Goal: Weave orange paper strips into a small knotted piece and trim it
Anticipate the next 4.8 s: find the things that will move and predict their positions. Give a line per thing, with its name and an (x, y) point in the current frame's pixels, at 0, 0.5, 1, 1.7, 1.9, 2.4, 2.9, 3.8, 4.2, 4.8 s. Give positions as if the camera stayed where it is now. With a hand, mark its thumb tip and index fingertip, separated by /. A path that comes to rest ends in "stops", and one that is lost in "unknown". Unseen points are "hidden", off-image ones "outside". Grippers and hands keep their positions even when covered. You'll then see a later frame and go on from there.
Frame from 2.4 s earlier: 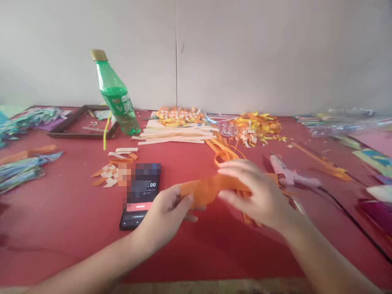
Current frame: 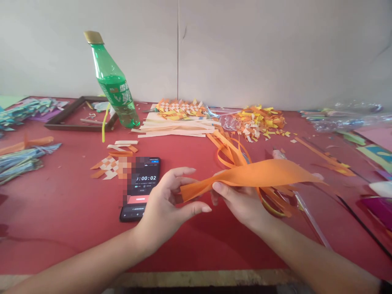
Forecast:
wide orange paper strip: (248, 175) (250, 181) (249, 182) (251, 181) (251, 178) (247, 172) (251, 161) (260, 155) (266, 150) (273, 145)
left hand: (209, 204)/(194, 174) (206, 194)/(200, 187) (205, 193)/(198, 197) (198, 186)/(194, 189) (197, 185)/(192, 183) (200, 194)/(196, 197) (204, 197)/(193, 200) (208, 201)/(207, 209) (207, 205)/(206, 215) (193, 184)/(190, 192)
right hand: (214, 184)/(211, 189) (209, 189)/(206, 193) (209, 188)/(203, 195) (213, 184)/(210, 197) (216, 184)/(211, 190) (215, 187)/(215, 189) (216, 186)/(216, 190) (209, 190)/(204, 196) (204, 194)/(205, 204) (241, 159)/(244, 167)

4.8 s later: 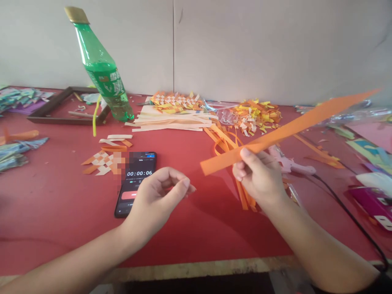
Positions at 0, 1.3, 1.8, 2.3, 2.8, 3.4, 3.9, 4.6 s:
wide orange paper strip: (273, 137) (225, 163) (221, 165) (214, 174) (209, 180) (205, 191) (201, 193) (198, 204)
left hand: (190, 178)/(187, 186) (205, 201)/(200, 205) (206, 198)/(199, 202) (200, 201)/(214, 199) (203, 207)/(213, 200) (200, 206)/(215, 202) (203, 207)/(211, 205) (201, 209)/(213, 200)
right hand: (240, 152)/(242, 160) (205, 195)/(204, 197) (208, 189)/(210, 192) (212, 183)/(216, 188) (210, 187)/(213, 190) (214, 181)/(217, 186) (207, 189)/(212, 193) (210, 182)/(212, 189)

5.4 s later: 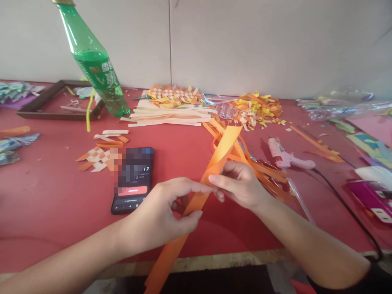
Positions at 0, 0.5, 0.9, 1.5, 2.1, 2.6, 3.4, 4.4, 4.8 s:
wide orange paper strip: (193, 207) (191, 211) (190, 222) (188, 229) (186, 230) (181, 230) (172, 230) (225, 216) (232, 234)
left hand: (195, 212)/(213, 196) (196, 214)/(213, 195) (200, 201)/(214, 201) (199, 205)/(212, 195) (197, 206)/(212, 196) (198, 199)/(212, 192) (193, 198)/(206, 196) (188, 168)/(185, 168) (201, 183)/(193, 185)
right hand: (209, 177)/(212, 184) (213, 171)/(217, 177) (204, 186)/(212, 192) (218, 166)/(226, 174) (231, 151)/(236, 157) (207, 176)/(212, 182) (213, 170)/(225, 178) (208, 195)/(221, 198) (205, 189)/(212, 193)

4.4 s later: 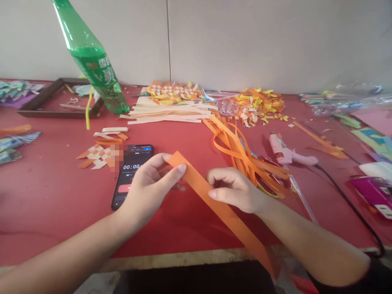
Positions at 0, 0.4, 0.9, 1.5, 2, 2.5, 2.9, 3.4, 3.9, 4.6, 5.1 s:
wide orange paper strip: (224, 212) (231, 230) (229, 239) (231, 238) (211, 201) (179, 165) (184, 169) (188, 180) (227, 194) (224, 196) (217, 208)
black smartphone: (130, 176) (130, 176) (130, 176) (130, 176) (130, 176) (130, 176) (130, 176) (130, 176) (132, 182) (135, 189) (132, 223)
left hand: (187, 165)/(184, 164) (200, 180)/(192, 181) (202, 187)/(195, 191) (202, 187)/(198, 192) (195, 172)/(183, 158) (175, 154)/(174, 154) (194, 172)/(195, 170) (192, 170)/(185, 171) (161, 161)/(149, 140) (150, 163)/(152, 154) (176, 168)/(177, 156)
right hand: (207, 191)/(220, 195) (204, 185)/(211, 189) (203, 182)/(206, 183) (204, 187)/(210, 189) (204, 184)/(210, 186) (206, 185)/(211, 186) (205, 185)/(210, 186) (211, 168)/(211, 175) (214, 173)/(221, 185) (211, 173)/(218, 187) (194, 191)/(207, 193)

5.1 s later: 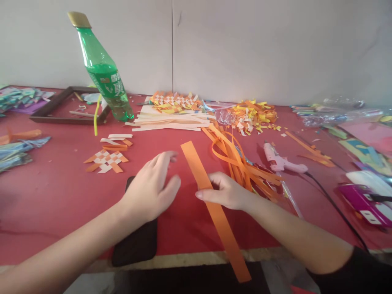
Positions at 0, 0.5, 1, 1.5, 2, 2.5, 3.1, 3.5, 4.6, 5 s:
wide orange paper strip: (215, 211) (215, 214) (228, 220) (215, 219) (211, 223) (207, 226) (207, 228) (207, 228) (209, 226) (212, 225)
left hand: (178, 174)/(179, 163) (193, 168)/(186, 170) (196, 180)/(193, 164) (194, 172)/(187, 166) (196, 174)/(190, 178) (198, 183)/(196, 191) (198, 184)/(196, 191) (199, 182)/(197, 189) (197, 177)/(194, 187) (198, 178)/(195, 189)
right hand: (194, 195)/(206, 197) (200, 180)/(194, 184) (200, 180)/(199, 175) (199, 181)/(203, 181) (199, 177)/(200, 181) (198, 182)/(200, 184) (199, 183)/(201, 186) (200, 182)/(201, 185) (199, 181)/(201, 183) (201, 178)/(203, 180)

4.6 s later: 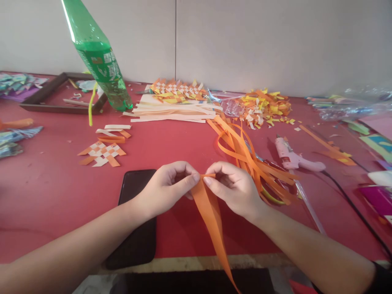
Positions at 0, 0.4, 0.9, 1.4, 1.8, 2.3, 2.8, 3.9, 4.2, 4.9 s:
wide orange paper strip: (215, 230) (219, 229) (217, 228) (216, 226) (215, 224) (214, 224) (214, 222) (212, 221) (208, 219) (207, 217)
left hand: (202, 174)/(197, 184) (203, 175)/(198, 187) (198, 171)/(191, 183) (202, 175)/(199, 180) (201, 173)/(198, 179) (202, 175)/(200, 182) (199, 173)/(201, 175) (201, 173)/(206, 171) (201, 173)/(205, 174) (203, 175)/(202, 179)
right hand: (204, 178)/(206, 180) (206, 175)/(208, 177) (206, 175)/(213, 183) (207, 177)/(207, 179) (206, 175)/(207, 179) (207, 177)/(208, 180) (207, 178)/(211, 182) (207, 176)/(211, 182) (205, 176)/(206, 181) (208, 173)/(214, 181)

